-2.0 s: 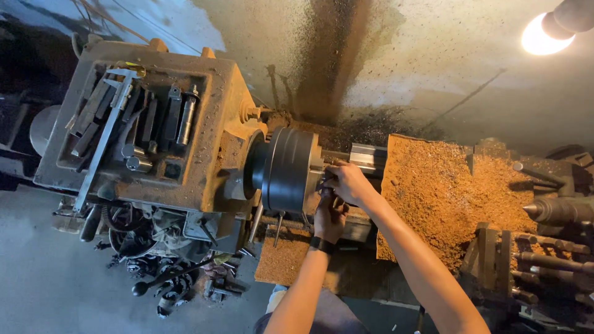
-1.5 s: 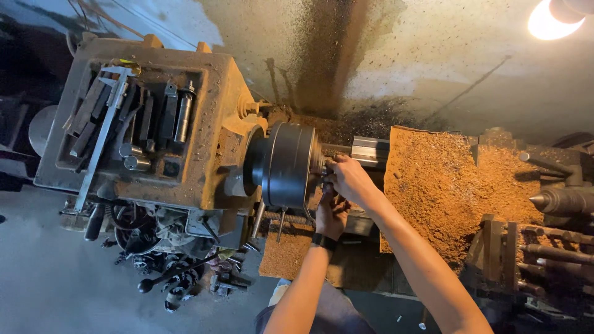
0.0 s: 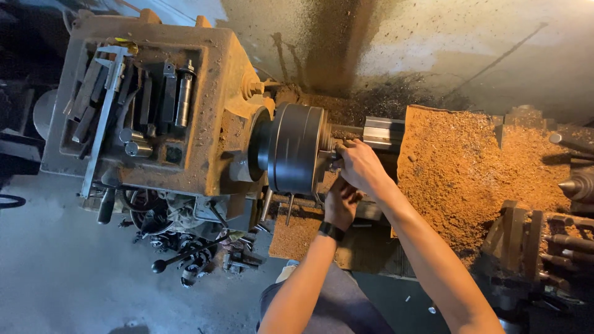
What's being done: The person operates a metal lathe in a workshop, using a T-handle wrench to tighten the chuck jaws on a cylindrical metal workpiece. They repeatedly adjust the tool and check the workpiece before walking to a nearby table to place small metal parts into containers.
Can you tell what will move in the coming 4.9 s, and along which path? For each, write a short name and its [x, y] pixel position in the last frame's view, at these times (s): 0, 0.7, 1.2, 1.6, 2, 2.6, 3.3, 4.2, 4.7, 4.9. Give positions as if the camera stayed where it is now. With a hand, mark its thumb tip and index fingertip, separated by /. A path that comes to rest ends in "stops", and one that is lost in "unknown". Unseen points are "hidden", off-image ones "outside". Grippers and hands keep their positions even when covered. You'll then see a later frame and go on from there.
T-handle chuck wrench: [290, 209] [290, 209] [290, 209] [290, 209] [290, 209] [289, 199] [250, 255] [271, 244] [290, 193] [293, 117]
dark sandpaper strip: [336, 161] [351, 165] [316, 242] [201, 192] [120, 114] [116, 116] stops
left hand: [341, 177]/[346, 176] [224, 223]/[205, 216] [250, 248]/[250, 239] [230, 228]/[233, 225] [109, 99]/[102, 106] [290, 213]/[283, 210] [258, 254]/[249, 250] [266, 241]/[277, 234] [298, 177]/[290, 173] [299, 138]/[289, 97]
right hand: [345, 162]/[346, 161] [346, 176]/[346, 163] [326, 270]/[335, 246] [291, 286]/[325, 248] [294, 262]/[307, 231] [292, 253]/[296, 232] [326, 241]/[325, 229] [383, 254]/[380, 246] [392, 252]/[390, 243] [386, 248]/[384, 238]

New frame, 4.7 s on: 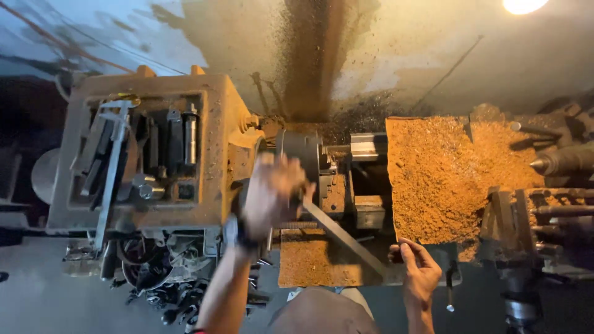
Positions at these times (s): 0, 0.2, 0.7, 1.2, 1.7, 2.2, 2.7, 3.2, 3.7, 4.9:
T-handle chuck wrench: [306, 202] [299, 136] [300, 158] [311, 176] [306, 183] stops
short steel cylinder: [332, 167] [332, 167] [332, 167] [328, 168] [397, 190] [353, 228] [306, 268] [225, 247] [152, 164] [150, 176]
short steel cylinder: [145, 181] [145, 181] [145, 181] [145, 181] [145, 181] [144, 181] [143, 181] [53, 229] [207, 318] [381, 243]
left hand: [312, 186]/[304, 183] [308, 150]/[295, 118] [304, 165]/[275, 155] [317, 178]/[292, 167] [136, 243]/[131, 236] [141, 178]/[126, 183] [159, 172]/[129, 177] [58, 236]/[56, 220] [209, 322]/[211, 307] [367, 255]/[374, 236]
right hand: [404, 243]/[400, 236] [399, 237]/[395, 230] [388, 89]/[392, 74] [332, 171]/[329, 159] [389, 186]/[387, 184] unknown

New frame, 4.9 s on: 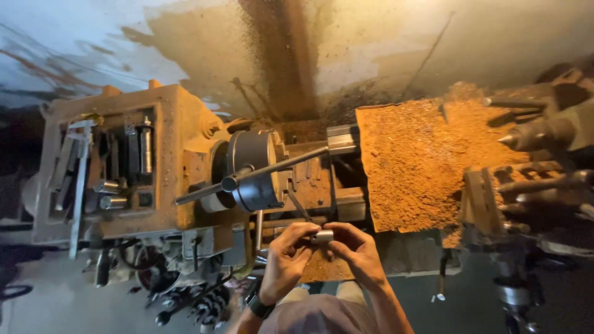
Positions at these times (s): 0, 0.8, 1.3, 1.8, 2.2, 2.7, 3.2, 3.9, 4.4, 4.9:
T-handle chuck wrench: [230, 184] [208, 186] [223, 173] [251, 168] [226, 172] [223, 177] [255, 268] [278, 217] [272, 229] [272, 229]
dark sandpaper strip: [97, 162] [97, 162] [97, 162] [97, 162] [97, 162] [97, 162] [97, 162] [97, 162] [97, 162] [74, 159]
short steel cylinder: [322, 237] [296, 166] [286, 161] stops
left hand: [312, 249]/[317, 230] [176, 213]/[175, 199] [222, 99]/[212, 104] [272, 190]/[262, 128] [204, 174]/[217, 156] [221, 170]/[219, 138] [266, 269]/[267, 260] [281, 221]/[281, 216] [242, 280]/[244, 274] [188, 281]/[185, 284]
right hand: [329, 243]/[325, 229] [299, 169]/[296, 163] [290, 165]/[288, 163] [312, 154]/[315, 150] [257, 166]/[278, 154] [244, 202]/[271, 208] [310, 256]/[307, 251] [307, 262]/[306, 258] [118, 201]/[100, 197] [71, 169]/[59, 168]

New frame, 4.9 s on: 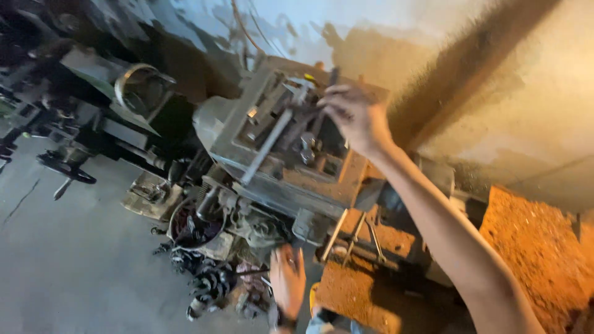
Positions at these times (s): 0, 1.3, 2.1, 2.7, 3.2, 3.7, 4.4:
dark sandpaper strip: [325, 104] [442, 216] [435, 209] [435, 209] [435, 207] [440, 203] [448, 203]
left hand: [301, 252]/[293, 254] [440, 227]/[446, 226] [434, 218]/[441, 221] [434, 219]/[441, 223] [434, 220]/[440, 222] [446, 239]/[449, 241] [310, 241]/[299, 229]
right hand: [332, 112]/[325, 106] [457, 206]/[455, 199] [442, 211]/[441, 199] [442, 213]/[442, 200] [441, 213]/[443, 207] [448, 215]/[449, 215] [452, 216]/[451, 207]

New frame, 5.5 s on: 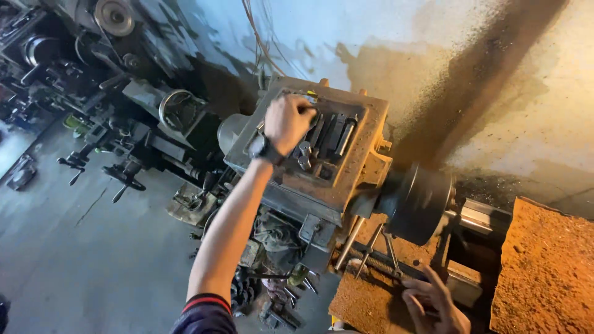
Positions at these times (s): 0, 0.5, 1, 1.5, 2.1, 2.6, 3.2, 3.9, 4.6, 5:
T-handle chuck wrench: [368, 250] [368, 250] [370, 254] [351, 282] [420, 222] [423, 194] [434, 191] [431, 194] [439, 196] [433, 200]
dark sandpaper strip: [309, 121] [302, 131] stops
left hand: [315, 114]/[312, 112] [319, 200]/[324, 205] [370, 266]/[361, 269] [361, 279]/[357, 267] [437, 210]/[424, 204] [441, 198]/[423, 168] [448, 194]/[427, 185] [446, 193]/[425, 186] [453, 197]/[433, 190] [443, 206]/[436, 189]
right hand: [410, 293]/[426, 265] [395, 278]/[397, 265] [415, 303]/[415, 287] [451, 279]/[450, 268] outside/[502, 333] [569, 167]/[585, 158] [447, 223]/[444, 211] [455, 222]/[451, 215] [468, 217]/[466, 206] [442, 249]/[424, 245]

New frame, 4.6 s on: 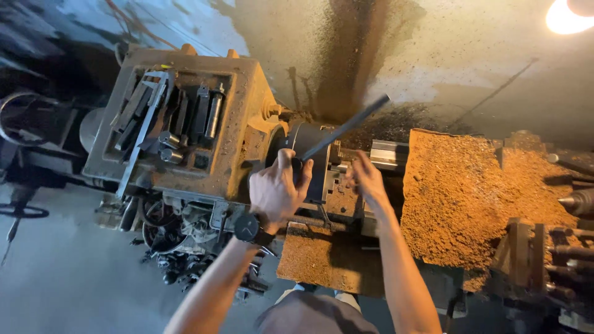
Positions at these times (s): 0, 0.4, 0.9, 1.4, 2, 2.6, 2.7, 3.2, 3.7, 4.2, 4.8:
T-handle chuck wrench: [299, 161] [295, 168] [295, 168] [296, 227] [301, 208] [297, 219] stops
dark sandpaper strip: [165, 116] [165, 116] [165, 116] [165, 116] [165, 116] [158, 118] [159, 118] [349, 155] [368, 198] [362, 179] [354, 176]
left hand: [309, 161]/[291, 157] [303, 172]/[294, 155] [299, 180]/[293, 171] [305, 232]/[298, 227] [307, 212]/[306, 211] [228, 255]/[233, 249] [226, 257]/[231, 251] [229, 231]/[222, 236] [330, 253]/[332, 248] [358, 194]/[361, 193] [353, 191]/[360, 184]
right hand: [357, 164]/[358, 152] [303, 219]/[293, 215] [286, 221]/[282, 223] [309, 258]/[311, 230] [341, 268]/[340, 253] [156, 114]/[145, 110] [158, 111]/[149, 109] [337, 168]/[337, 168] [376, 203]/[379, 197] [373, 178]/[378, 171] [360, 169]/[363, 166]

